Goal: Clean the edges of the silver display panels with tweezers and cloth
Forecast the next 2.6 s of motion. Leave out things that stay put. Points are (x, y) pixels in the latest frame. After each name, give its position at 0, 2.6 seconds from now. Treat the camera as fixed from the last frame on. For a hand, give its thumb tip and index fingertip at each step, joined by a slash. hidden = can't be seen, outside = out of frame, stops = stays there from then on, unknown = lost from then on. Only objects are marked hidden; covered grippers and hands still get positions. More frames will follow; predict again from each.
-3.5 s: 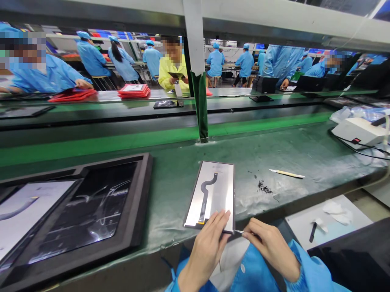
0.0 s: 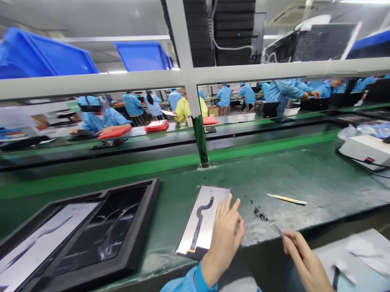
silver display panel with flex cable: (205, 221) (192, 218)
metal tweezers: (280, 232) (264, 207)
left hand: (238, 223)/(244, 228) (160, 198)/(165, 205)
right hand: (287, 240)/(283, 238) (208, 221)/(209, 208)

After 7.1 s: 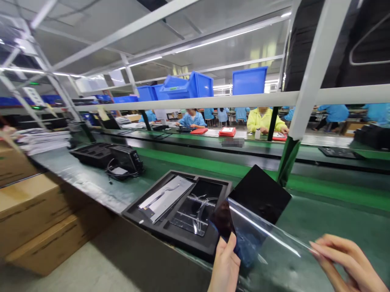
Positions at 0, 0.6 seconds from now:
silver display panel with flex cable: (251, 213) (246, 221)
clear protective film: (268, 243) (245, 205)
left hand: (232, 231)/(231, 225) (236, 228)/(237, 218)
right hand: (311, 252)/(311, 252) (237, 172)/(243, 179)

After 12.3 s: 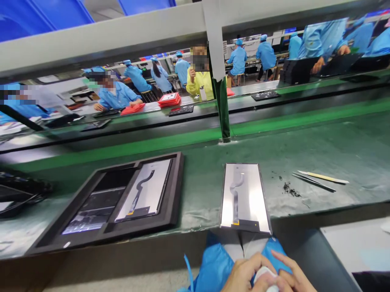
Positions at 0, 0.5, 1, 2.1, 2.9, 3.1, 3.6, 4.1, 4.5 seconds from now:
small white cloth: (266, 280) (262, 286) (284, 267) (284, 228) (284, 227) (282, 223) (283, 224) (277, 207) (276, 206)
left hand: (273, 277)/(272, 275) outside (271, 268)/(268, 261) (259, 230)/(266, 222) (261, 229)/(266, 222) stops

